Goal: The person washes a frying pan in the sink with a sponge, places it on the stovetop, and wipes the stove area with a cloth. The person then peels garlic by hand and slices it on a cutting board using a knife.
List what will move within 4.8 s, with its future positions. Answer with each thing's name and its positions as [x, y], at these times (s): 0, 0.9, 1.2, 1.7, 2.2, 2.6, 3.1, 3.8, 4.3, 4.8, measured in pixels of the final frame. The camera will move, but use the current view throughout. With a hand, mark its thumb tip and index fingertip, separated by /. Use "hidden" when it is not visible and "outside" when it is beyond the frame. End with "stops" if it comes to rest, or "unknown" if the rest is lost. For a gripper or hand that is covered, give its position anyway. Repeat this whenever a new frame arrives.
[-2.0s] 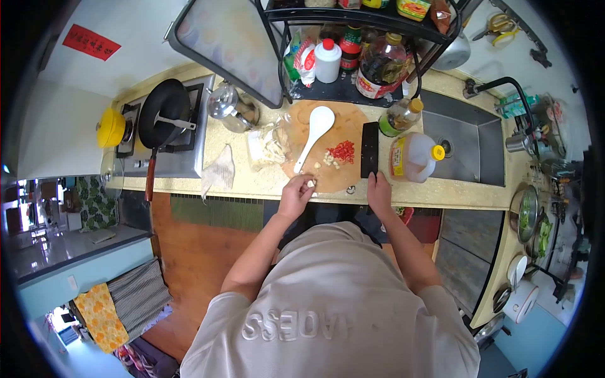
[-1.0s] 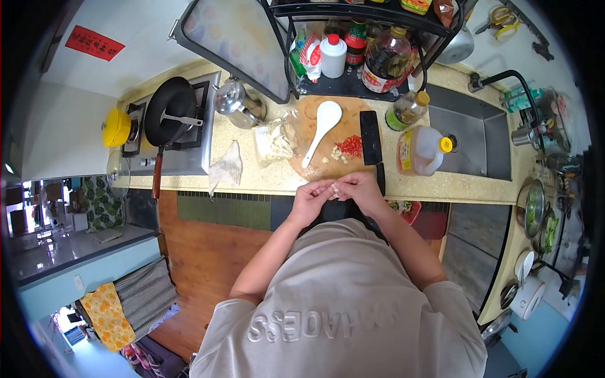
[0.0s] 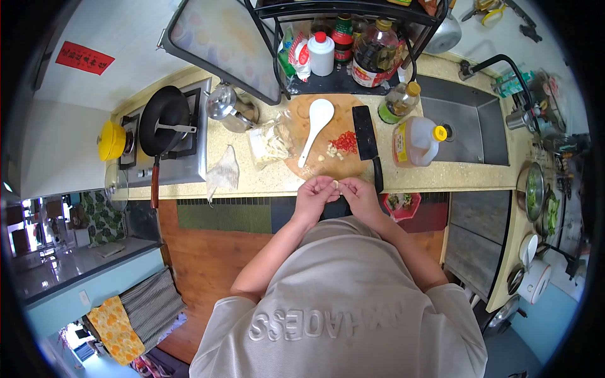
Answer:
garlic clove: [337, 185] [337, 190] [338, 188] [342, 187] [340, 184] [343, 188] [360, 203] [415, 232] [453, 237] [453, 232]
left hand: [332, 184]/[334, 182] [334, 186]/[339, 184] [335, 186]/[342, 185] [332, 181]/[339, 182] [333, 183]/[338, 178] [338, 186]/[342, 182] [358, 200]/[361, 198] [412, 231]/[415, 230] [450, 234]/[453, 233] [453, 229]/[456, 227]
right hand: [340, 186]/[340, 186] [342, 190]/[344, 190] [341, 189]/[344, 190] [354, 189]/[355, 190] [357, 194]/[358, 191] [346, 189]/[344, 192] [364, 204]/[362, 207] [416, 238]/[417, 239] [456, 241]/[458, 241] [464, 235]/[463, 236]

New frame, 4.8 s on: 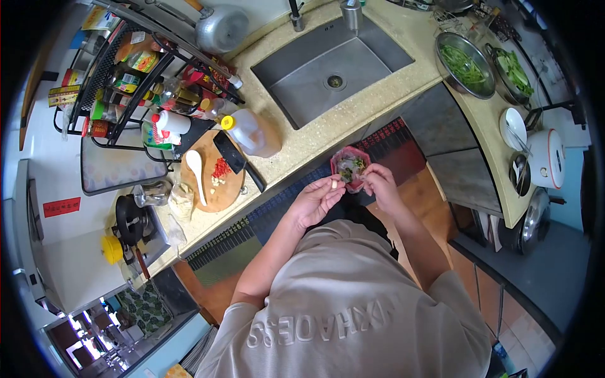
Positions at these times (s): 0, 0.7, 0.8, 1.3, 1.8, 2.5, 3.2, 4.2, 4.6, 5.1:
garlic clove: [335, 184] [318, 191] [320, 192] [326, 195] [328, 193] [316, 190] [319, 191] [210, 193] [210, 194] [213, 199]
left hand: [329, 183]/[338, 177] [312, 188]/[318, 190] [314, 188]/[319, 190] [322, 190]/[326, 192] [324, 194]/[328, 191] [309, 187]/[314, 186] [311, 189]/[315, 188] [213, 197]/[210, 195] [212, 197]/[207, 193] [216, 202]/[210, 197]
right hand: [365, 177]/[363, 179] [352, 170]/[352, 166] [339, 179]/[340, 174] [328, 197]/[328, 198] [328, 193]/[328, 193] [354, 175]/[351, 171] [324, 191]/[323, 193] [337, 181]/[335, 175] [272, 192]/[274, 181] [246, 177]/[247, 166]

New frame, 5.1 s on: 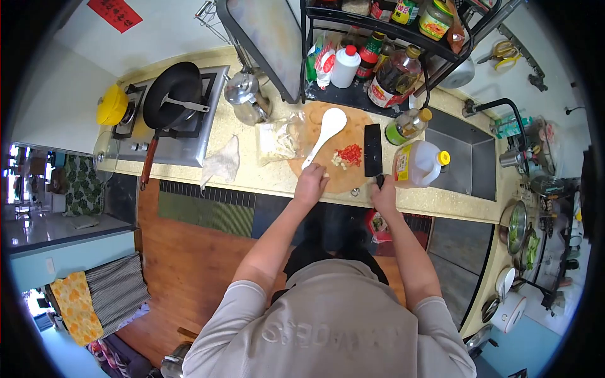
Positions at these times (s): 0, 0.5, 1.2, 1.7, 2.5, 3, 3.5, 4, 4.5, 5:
black cleaver knife: [373, 154] [344, 179] [341, 182] [339, 181] [340, 182] [351, 182] [352, 183] [351, 187] stops
left hand: [327, 180]/[325, 170] [327, 180]/[326, 173] [327, 178]/[325, 176] [328, 182]/[326, 176] [319, 182]/[318, 177] [328, 179]/[326, 175] [328, 223]/[329, 220] [336, 198]/[330, 191] [322, 207]/[322, 200] [321, 181]/[321, 176]
right hand: [374, 186]/[381, 178] [361, 207]/[363, 202] [360, 207]/[364, 204] [360, 207]/[363, 208] [360, 208]/[364, 208] [367, 211]/[371, 209] [368, 212]/[372, 210] [367, 215]/[371, 213] stops

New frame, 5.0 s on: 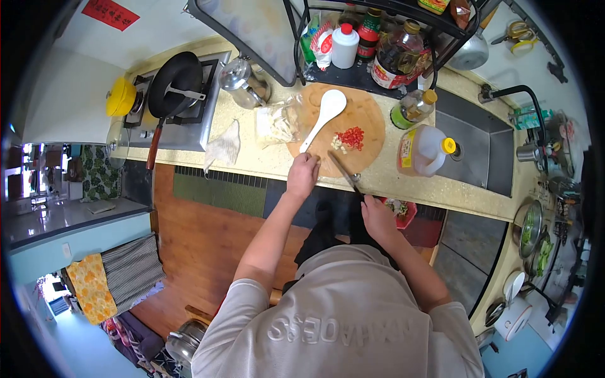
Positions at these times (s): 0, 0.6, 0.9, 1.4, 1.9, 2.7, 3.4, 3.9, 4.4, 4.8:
garlic clove: [318, 160] [338, 168] [339, 170] [341, 169] [343, 167] hidden hidden [336, 166] stops
left hand: [318, 165]/[318, 160] [338, 171]/[337, 165] [338, 173]/[338, 169] [340, 172]/[337, 171] [343, 170]/[340, 169] [341, 169]/[340, 169] [336, 169]/[336, 168] stops
right hand: [363, 206]/[368, 204] [372, 207]/[376, 203] [370, 207]/[375, 205] [378, 207]/[378, 203] [374, 202]/[378, 201] [371, 198]/[373, 198] [370, 193]/[374, 194] [367, 194]/[371, 195] stops

